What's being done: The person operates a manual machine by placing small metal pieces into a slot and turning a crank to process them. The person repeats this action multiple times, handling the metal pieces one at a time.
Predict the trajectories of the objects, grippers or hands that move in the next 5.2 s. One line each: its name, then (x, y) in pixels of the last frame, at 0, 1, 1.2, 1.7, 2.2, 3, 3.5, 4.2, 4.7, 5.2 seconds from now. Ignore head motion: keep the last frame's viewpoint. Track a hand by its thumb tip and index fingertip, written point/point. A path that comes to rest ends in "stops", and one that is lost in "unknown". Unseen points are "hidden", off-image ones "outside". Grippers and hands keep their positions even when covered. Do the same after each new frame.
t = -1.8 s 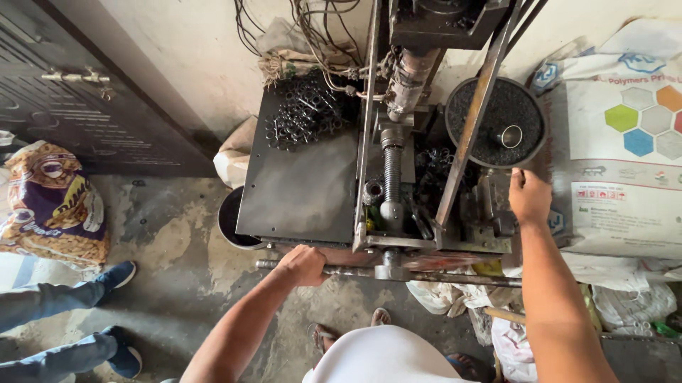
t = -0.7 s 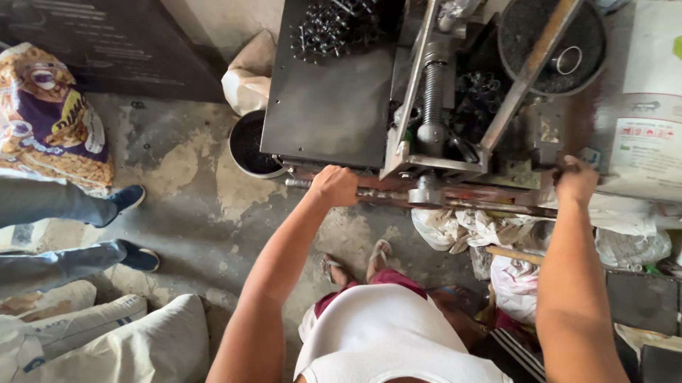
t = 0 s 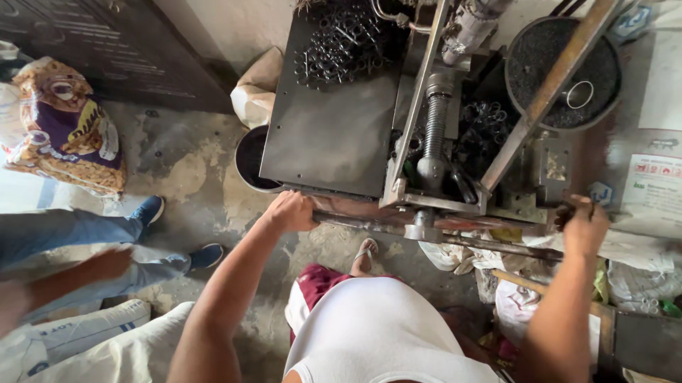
long steel crank bar: (422, 231) (391, 202) (408, 217) (420, 218) (405, 205) stops
steel mold half with pins: hidden hidden hidden hidden hidden (404, 64) (326, 108) (343, 115) (349, 107) (319, 110)
flat steel mold plate: hidden hidden hidden hidden hidden (404, 58) (326, 102) (349, 110) (355, 97) (347, 85)
left hand: (318, 218)/(310, 211) (347, 206)/(349, 188) (328, 155)/(330, 153) (324, 141)/(325, 142) (381, 100)/(380, 88) (395, 79)/(383, 53) (317, 124)/(304, 94) (340, 130)/(340, 71) (346, 123)/(365, 78) (316, 131)/(334, 86)
right hand: (588, 197)/(575, 195) (510, 237)/(499, 224) (318, 204)/(309, 201) (416, 216)/(414, 212) (480, 85)/(485, 78) (470, 72)/(465, 72) (559, 70)/(567, 72) (355, 97)/(354, 109) (358, 104)/(364, 97) (352, 123)/(354, 119)

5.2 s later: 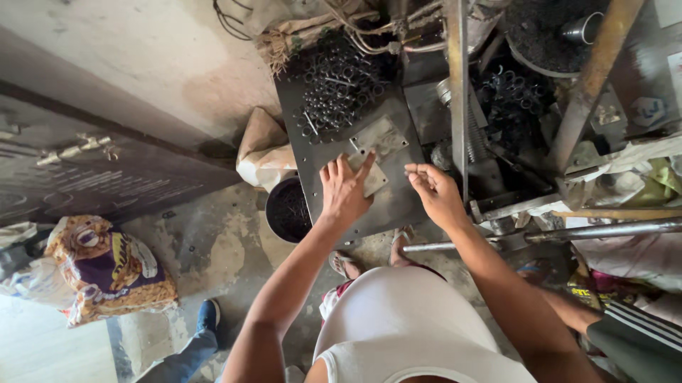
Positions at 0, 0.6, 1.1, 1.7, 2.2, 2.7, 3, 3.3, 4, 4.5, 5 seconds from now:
steel mold half with pins: (368, 176) (340, 183) (338, 184) (341, 187) (339, 184) (351, 173) (364, 174) (397, 122) (434, 78) (439, 57) hidden
flat steel mold plate: (379, 138) (379, 138) (379, 138) (381, 140) (372, 168) (359, 176) (373, 176) (405, 126) (438, 83) (442, 64) hidden
black molded plastic ring cluster: hidden (354, 173) (364, 151) (351, 56) (351, 56) (351, 56) (351, 56) (351, 56) (351, 56) (351, 56) hidden
left hand: (372, 195)/(373, 149) (360, 205)/(325, 167) (351, 208)/(308, 176) (353, 210)/(321, 177) (350, 209)/(319, 173) (362, 203)/(347, 155) (374, 193)/(350, 172) (410, 144)/(384, 127) (427, 93)/(417, 89) (450, 73)/(435, 68) (368, 184)/(359, 172)
right hand: (410, 177)/(406, 170) (346, 176)/(351, 170) (378, 149)/(378, 148) (405, 136)/(377, 118) (405, 178)/(371, 145) (361, 197)/(359, 144) (432, 202)/(436, 184) (497, 183)/(505, 168) (499, 180)/(507, 179) (503, 167)/(508, 168) outside

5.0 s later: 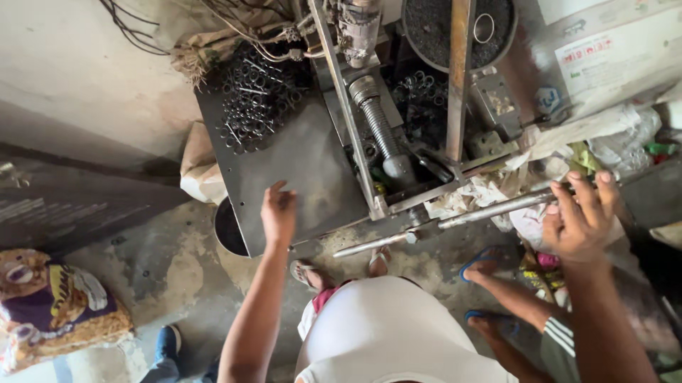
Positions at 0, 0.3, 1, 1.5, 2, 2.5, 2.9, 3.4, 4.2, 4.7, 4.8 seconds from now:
long steel crank bar: (428, 229) (417, 226) (437, 217) (420, 206) (425, 213) (420, 222) (420, 222) (426, 222) stops
machine control lever: hidden hidden (545, 115) (545, 115) (545, 115) (509, 106) (497, 88) (507, 82) stops
left hand: (295, 193)/(285, 182) (283, 206)/(275, 193) (365, 262)/(353, 250) (347, 259)/(331, 236) (373, 264)/(364, 242) (377, 263)/(361, 252) (379, 262)/(363, 255) (383, 261)/(365, 256) (380, 256)/(368, 257) stops
right hand: (558, 204)/(562, 184) (438, 223)/(441, 217) (580, 139)/(573, 143) (546, 136)/(541, 137) (538, 150)/(536, 156) (505, 108)/(507, 94) (492, 87)/(492, 83) (497, 77)/(497, 72) (499, 75)/(500, 71) stops

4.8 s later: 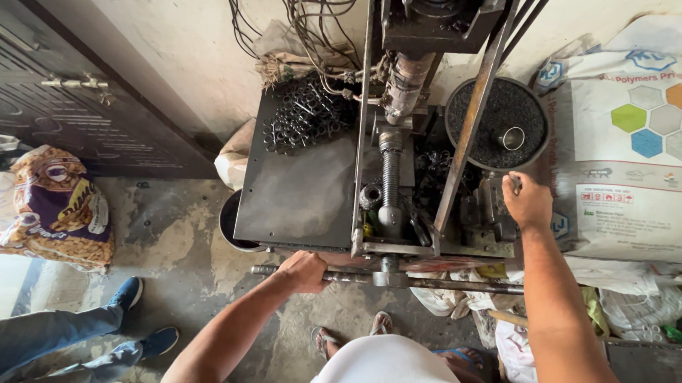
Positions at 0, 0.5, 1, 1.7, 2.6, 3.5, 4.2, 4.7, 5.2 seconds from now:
long steel crank bar: (389, 279) (392, 275) (394, 282) (399, 274) (398, 275) (403, 275) (409, 281) (389, 274) (423, 289)
machine control lever: (514, 184) (514, 185) (526, 180) (529, 243) (498, 181) hidden hidden hidden hidden
left hand: (326, 281)/(317, 277) (331, 282)/(321, 274) (322, 281)/(319, 277) (329, 279)/(326, 270) (301, 277)/(294, 266) (303, 272)/(295, 262) (306, 275)/(300, 270) (297, 215)/(298, 212) (290, 205)/(292, 204)
right hand: (506, 177)/(513, 173) (507, 175)/(512, 171) (531, 174)/(525, 171) (527, 227)/(523, 221) (500, 177)/(501, 173) (503, 108)/(512, 109) (588, 272)/(583, 285) (287, 261)/(282, 261) (478, 287)/(481, 288)

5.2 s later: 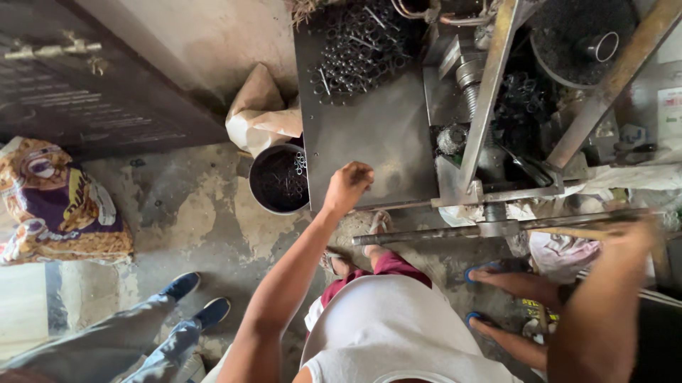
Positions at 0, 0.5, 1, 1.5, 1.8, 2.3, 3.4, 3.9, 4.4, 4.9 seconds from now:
steel mold half with pins: hidden hidden (447, 55) (411, 104) (368, 149) (385, 144) (376, 160) (342, 157) (345, 151) (345, 151)
flat steel mold plate: hidden hidden (449, 49) (410, 95) (378, 151) (388, 136) (393, 116) stops
black molded plastic ring cluster: hidden hidden hidden hidden hidden hidden hidden hidden (370, 148) (374, 27)
left hand: (371, 173)/(370, 171) (426, 118)/(420, 104) (451, 69)/(429, 39) (405, 120)/(390, 91) (373, 176)/(353, 134) (402, 153)/(408, 109) (379, 177)/(396, 139) (354, 181)/(345, 126) (345, 185)/(315, 140) (332, 186)/(305, 149)
right hand: (560, 220)/(562, 220) (617, 131)/(627, 127) (492, 64)/(484, 63) (465, 169)/(465, 168) (391, 153)/(387, 149) (410, 125)/(404, 130) (495, 157)/(499, 153) (413, 164)/(412, 158) (386, 145)/(388, 141) (401, 55)/(405, 46)

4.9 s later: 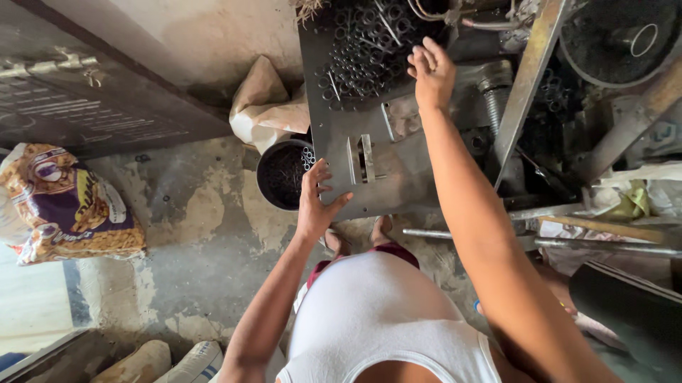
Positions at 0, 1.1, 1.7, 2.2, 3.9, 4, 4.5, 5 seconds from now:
long steel crank bar: (529, 242) (529, 242) (529, 242) (529, 242) (489, 234) (493, 234) (518, 225) (509, 224)
steel mold half with pins: (361, 160) (371, 147) (396, 150) (461, 71) hidden hidden hidden hidden
flat steel mold plate: (404, 117) (400, 151) (406, 154) (470, 77) hidden hidden hidden hidden
left hand: (351, 198)/(322, 161) (378, 179)/(364, 124) (404, 169)/(386, 142) (459, 96)/(437, 66) (383, 160)/(381, 149) (384, 157)/(382, 147) (433, 244)/(424, 223) (419, 247)/(402, 231)
right hand: (418, 55)/(421, 44) (404, 178)/(393, 121) (448, 181)/(459, 154) (537, 173)/(548, 162) (557, 228)/(557, 217) (478, 237)/(473, 227) (632, 208)/(611, 217) outside/(681, 180)

